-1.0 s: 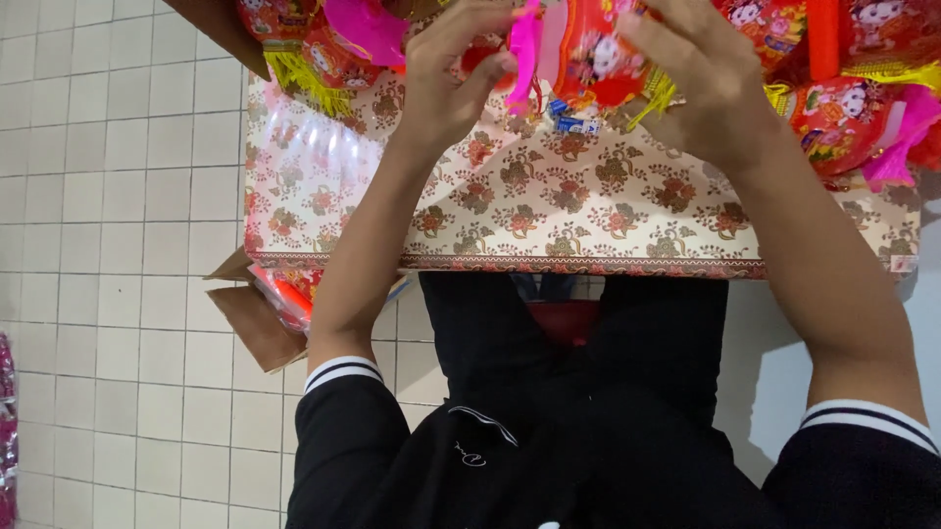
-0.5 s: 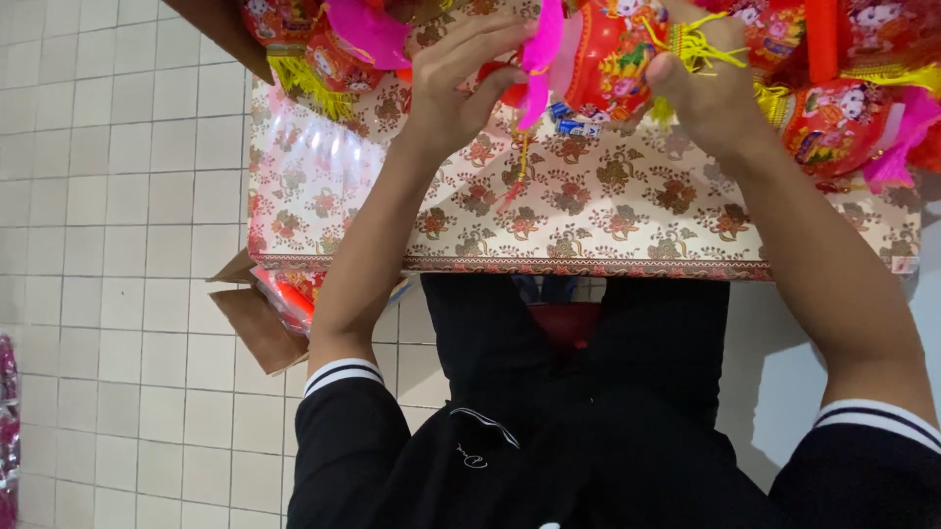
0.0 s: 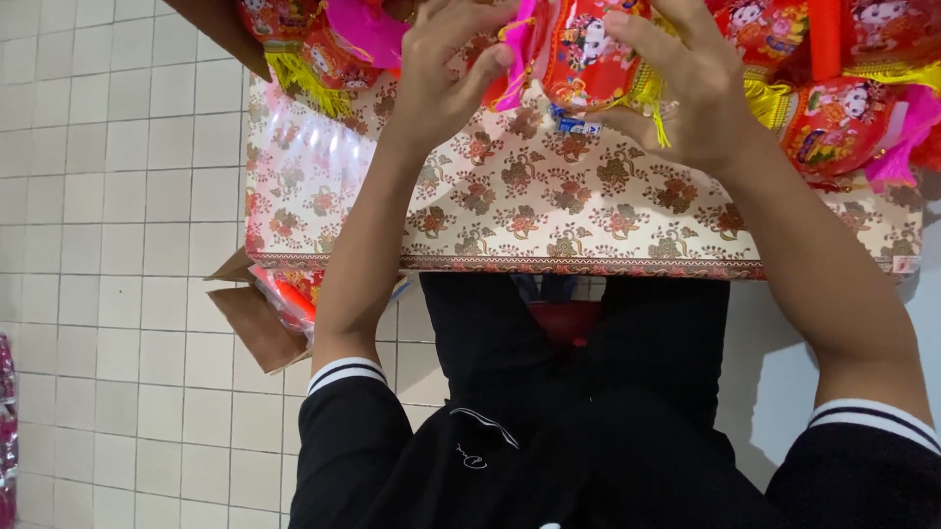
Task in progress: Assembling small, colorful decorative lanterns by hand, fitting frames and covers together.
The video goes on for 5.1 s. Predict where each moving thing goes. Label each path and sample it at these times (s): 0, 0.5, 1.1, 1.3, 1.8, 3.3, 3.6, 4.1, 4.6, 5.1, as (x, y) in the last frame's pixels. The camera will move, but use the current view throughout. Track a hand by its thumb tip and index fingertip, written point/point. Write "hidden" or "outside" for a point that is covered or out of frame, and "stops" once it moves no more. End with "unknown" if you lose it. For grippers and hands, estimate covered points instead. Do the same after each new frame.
red lantern with pink top and yellow tassel: (591, 51) (587, 49) (630, 17) outside outside (637, 34) (579, 28) outside (569, 22) (536, 18)
orange-red plastic lantern handle: hidden hidden hidden hidden (473, 17) (508, 27) (475, 25) (411, 11) (467, 32) (439, 27)
left hand: (509, 42)/(520, 15) (504, 31)/(520, 12) (503, 36)/outside (525, 72)/outside (485, 9)/outside (572, 83)/(538, 10) (557, 67)/(519, 22) (481, 17)/(457, 4) (558, 74)/(505, 14) (521, 53)/(480, 21)
right hand: (581, 110)/(614, 20) (602, 103)/outside (683, 9)/(652, 5) outside outside (591, 76)/(708, 2) (576, 94)/(649, 9) (573, 86)/(577, 92) (599, 76)/(628, 58) (581, 101)/(587, 94)

